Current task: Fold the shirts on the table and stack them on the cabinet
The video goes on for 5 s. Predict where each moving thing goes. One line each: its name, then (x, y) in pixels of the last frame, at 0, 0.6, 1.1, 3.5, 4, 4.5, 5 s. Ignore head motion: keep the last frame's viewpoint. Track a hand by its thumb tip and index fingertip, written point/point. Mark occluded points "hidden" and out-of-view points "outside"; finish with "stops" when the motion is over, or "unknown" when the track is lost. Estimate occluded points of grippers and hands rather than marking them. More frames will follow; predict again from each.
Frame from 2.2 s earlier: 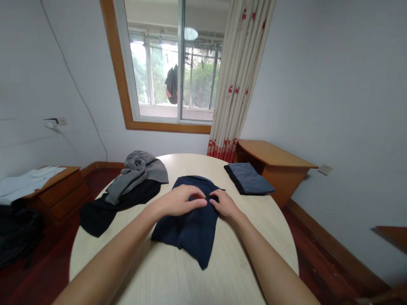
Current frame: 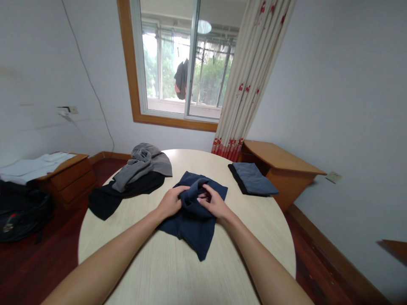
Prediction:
navy blue polo shirt: (193, 213) (192, 218) (190, 215) (194, 224) (204, 191) (194, 199) (193, 211)
left hand: (187, 199)/(195, 189) (187, 201)/(190, 197) (174, 189)/(176, 191) unknown
right hand: (197, 200)/(197, 186) (190, 205)/(190, 194) (199, 193)/(198, 188) (202, 196)/(202, 190) (243, 177)/(233, 173) (230, 178)/(229, 175) (204, 193)/(205, 200)

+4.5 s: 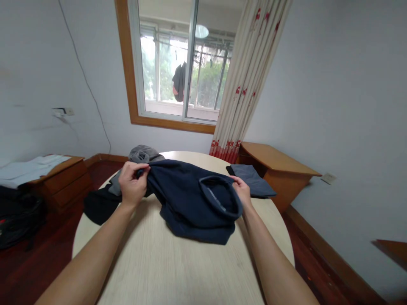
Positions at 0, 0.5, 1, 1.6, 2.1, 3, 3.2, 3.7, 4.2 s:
navy blue polo shirt: (192, 200) (191, 212) (192, 214) (193, 215) (190, 207) (191, 212) (192, 211) (187, 207) (146, 137)
left hand: (147, 164)/(146, 164) (168, 178)/(164, 167) (176, 203)/(177, 187) (176, 202)/(177, 194) (150, 166)/(149, 167) (179, 231)/(186, 192) (184, 230)/(188, 191) (183, 204)/(186, 197) (140, 147)/(135, 137)
right hand: (228, 179)/(227, 176) (203, 194)/(204, 201) (206, 192)/(207, 200) (218, 208)/(213, 198) (224, 205)/(221, 206) (202, 209)/(203, 187) (200, 206)/(199, 188) (193, 205)/(188, 190) (209, 188)/(207, 187)

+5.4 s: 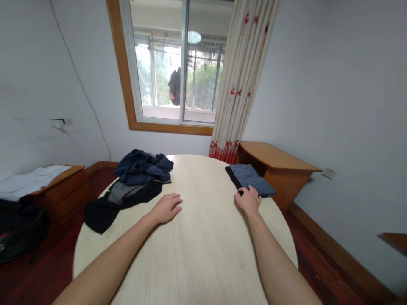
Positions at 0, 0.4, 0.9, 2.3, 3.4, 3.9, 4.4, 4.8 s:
gray-blue polo shirt with black collar: (252, 179) (251, 179) (253, 179) (187, 211) stops
left hand: (179, 208)/(182, 203) (179, 209)/(182, 203) (179, 209)/(182, 203) (178, 207)/(178, 185) stops
right hand: (238, 194)/(239, 191) (238, 194)/(242, 189) (236, 190)/(244, 184) (204, 208)/(193, 200) stops

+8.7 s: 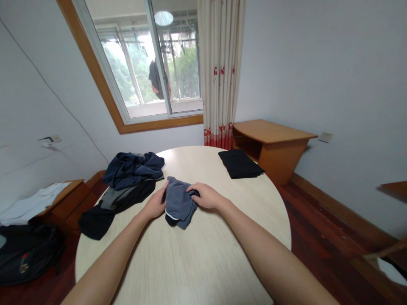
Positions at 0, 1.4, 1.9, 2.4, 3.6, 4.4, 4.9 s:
gray-blue polo shirt with black collar: (181, 202) (181, 202) (180, 203) (178, 202) (183, 203) (182, 238) (178, 226)
right hand: (193, 198)/(186, 192) (192, 198)/(186, 192) (192, 197)/(185, 192) (192, 194)/(182, 185) (193, 191)/(193, 185) (186, 226)/(184, 211) (203, 190)/(204, 193)

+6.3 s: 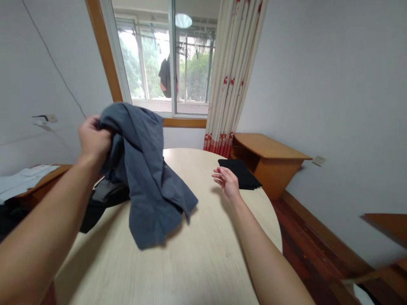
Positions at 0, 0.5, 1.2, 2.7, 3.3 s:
black shirt with white logo: (242, 174) (239, 172) (223, 193) (170, 222) (169, 222)
left hand: (122, 123)/(115, 121) (153, 170)/(147, 165) (181, 206)/(181, 193) (163, 194)/(166, 189) (164, 209)/(167, 198)
right hand: (219, 168)/(218, 170) (228, 183)/(234, 177) (199, 196)/(201, 191) unknown

